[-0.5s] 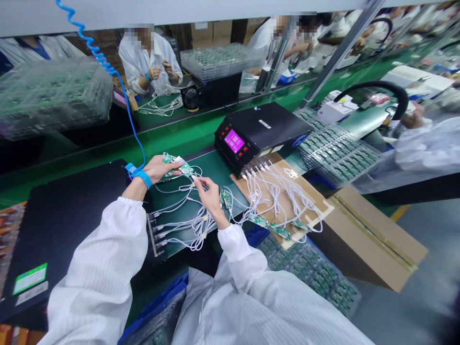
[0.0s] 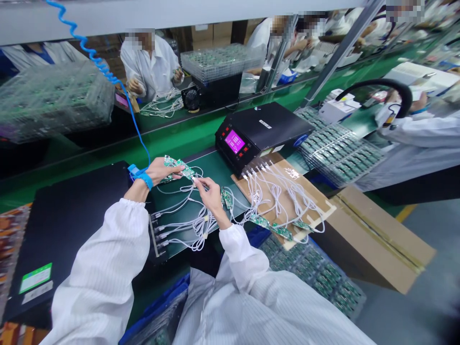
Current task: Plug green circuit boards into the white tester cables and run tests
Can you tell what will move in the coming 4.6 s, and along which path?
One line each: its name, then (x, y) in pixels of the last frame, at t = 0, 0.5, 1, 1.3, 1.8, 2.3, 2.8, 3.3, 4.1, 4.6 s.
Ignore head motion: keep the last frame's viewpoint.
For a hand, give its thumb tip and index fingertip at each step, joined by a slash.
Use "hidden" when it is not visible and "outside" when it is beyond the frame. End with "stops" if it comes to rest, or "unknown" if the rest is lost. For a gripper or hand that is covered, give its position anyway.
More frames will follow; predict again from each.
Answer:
green circuit board: (188, 172) (183, 170) hidden hidden hidden hidden hidden (177, 171) stops
bunch of green circuit boards: (172, 164) (174, 158) (186, 169) (188, 171) (188, 173) (190, 172) (185, 173) (181, 186) (178, 192) (175, 202)
left hand: (190, 171)/(182, 168) (193, 165)/(178, 163) (199, 176)/(196, 174) (200, 179)/(198, 177) (202, 182)/(197, 180) (203, 183)/(197, 179) (199, 183)/(192, 181) (186, 185)/(175, 179) (157, 169)/(178, 185) (159, 182)/(174, 195)
right hand: (195, 179)/(193, 181) (199, 177)/(196, 175) (202, 180)/(196, 173) (203, 180)/(200, 180) (203, 181)/(200, 182) (204, 181)/(203, 183) (206, 190)/(203, 187) (207, 206)/(201, 205) (199, 216)/(195, 214) (197, 216)/(193, 218)

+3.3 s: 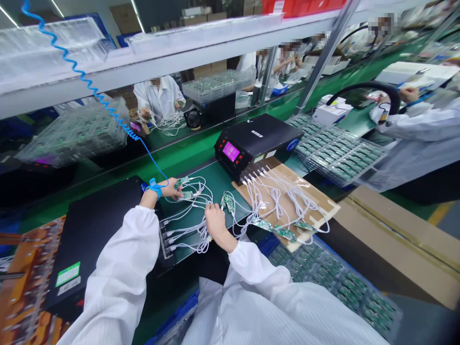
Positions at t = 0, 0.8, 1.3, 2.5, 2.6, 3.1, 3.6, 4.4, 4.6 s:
bunch of green circuit boards: (185, 194) (178, 196) (177, 204) (177, 219) (178, 220) (181, 222) (185, 225) hidden hidden
bundle of white tester cables: (199, 220) (201, 220) (201, 215) (204, 213) (204, 213) (205, 212) (204, 212) (203, 216) (203, 216)
left hand: (189, 193)/(180, 188) (163, 178)/(180, 190) (165, 188)/(177, 198) (166, 222)/(179, 220) (167, 224)/(180, 221) (173, 226)/(185, 223) (173, 227)/(188, 223) (166, 261)/(159, 244) (176, 273)/(142, 273)
right hand: (210, 212)/(205, 211) (200, 217)/(198, 217) (198, 217)/(195, 220) (193, 228)/(185, 219) (188, 233)/(181, 222) (183, 236)/(178, 234) (183, 235)/(178, 235) (175, 225)/(173, 220) unknown

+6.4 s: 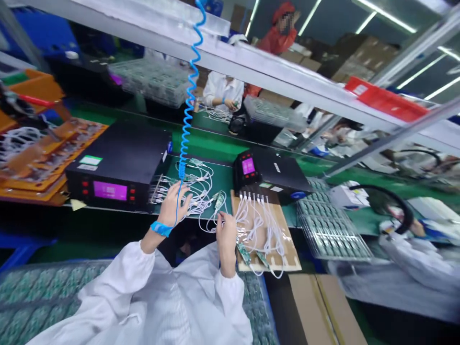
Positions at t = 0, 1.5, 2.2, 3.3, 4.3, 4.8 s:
green circuit board: (219, 202) (215, 185) (206, 192) hidden (220, 183) (215, 206)
left hand: (189, 195)/(190, 189) (218, 170)/(222, 175) (214, 178)/(214, 182) (233, 193)/(232, 195) (227, 174)/(228, 176) (230, 199)/(227, 202)
right hand: (218, 213)/(215, 212) (218, 192)/(214, 194) (216, 189)/(216, 191) (231, 194)/(226, 196) (219, 202)/(222, 195) (227, 223)/(229, 222)

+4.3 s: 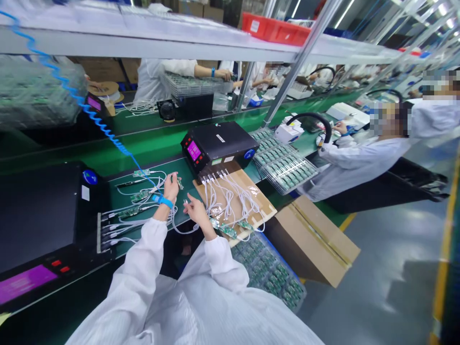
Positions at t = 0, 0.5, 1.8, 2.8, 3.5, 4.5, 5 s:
green circuit board: (178, 182) (182, 208) (203, 209) (199, 206) (200, 204) (201, 207) (194, 207)
green circuit board: hidden hidden (214, 215) (208, 207) (209, 206) (207, 209) (200, 206)
left hand: (175, 172)/(179, 173) (186, 198)/(187, 201) (209, 208)/(210, 206) (204, 201)/(204, 200) (203, 200)/(203, 199) (199, 201)/(198, 201) (190, 201)/(190, 201)
right hand: (184, 203)/(184, 193) (201, 217)/(203, 215) (216, 208)/(214, 213) (213, 217)/(217, 225) (213, 216)/(212, 217) (211, 218)/(213, 222) (211, 222)/(207, 218)

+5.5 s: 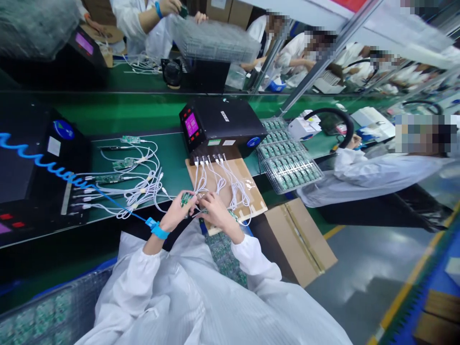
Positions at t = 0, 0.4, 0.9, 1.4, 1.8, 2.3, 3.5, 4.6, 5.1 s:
green circuit board: (187, 199) (192, 209) (199, 206) (203, 204) (199, 200) (191, 194) (223, 209) (226, 206) (219, 201)
green circuit board: hidden hidden hidden (214, 209) (213, 206) (205, 197) hidden hidden hidden
left hand: (196, 195)/(194, 194) (202, 210)/(200, 207) (211, 209)/(210, 202) (212, 203)/(211, 201) (209, 199)/(207, 198) (200, 189)/(198, 190) (236, 215)/(229, 206) (237, 206)/(232, 203) (229, 198)/(224, 196)
right hand: (197, 215)/(198, 205) (204, 213)/(205, 211) (211, 208)/(209, 209) (218, 208)/(219, 214) (217, 218)/(217, 216) (215, 218)/(211, 209) (235, 211)/(231, 209) (242, 214)/(242, 211) (239, 218)/(235, 211)

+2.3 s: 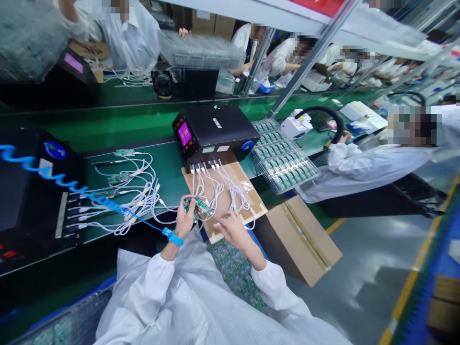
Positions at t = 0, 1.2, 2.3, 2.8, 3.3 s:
green circuit board: (189, 204) (222, 216) (225, 212) (218, 208) (223, 224)
green circuit board: hidden (229, 216) (236, 214) (232, 210) (229, 233)
left hand: (197, 198)/(195, 199) (236, 221)/(228, 213) (236, 212)/(231, 208) (227, 204)/(222, 202) (228, 214)/(228, 214)
right hand: (215, 226)/(211, 217) (234, 217)/(230, 215) (242, 219)/(242, 216) (240, 223)/(235, 216) (245, 236)/(240, 221)

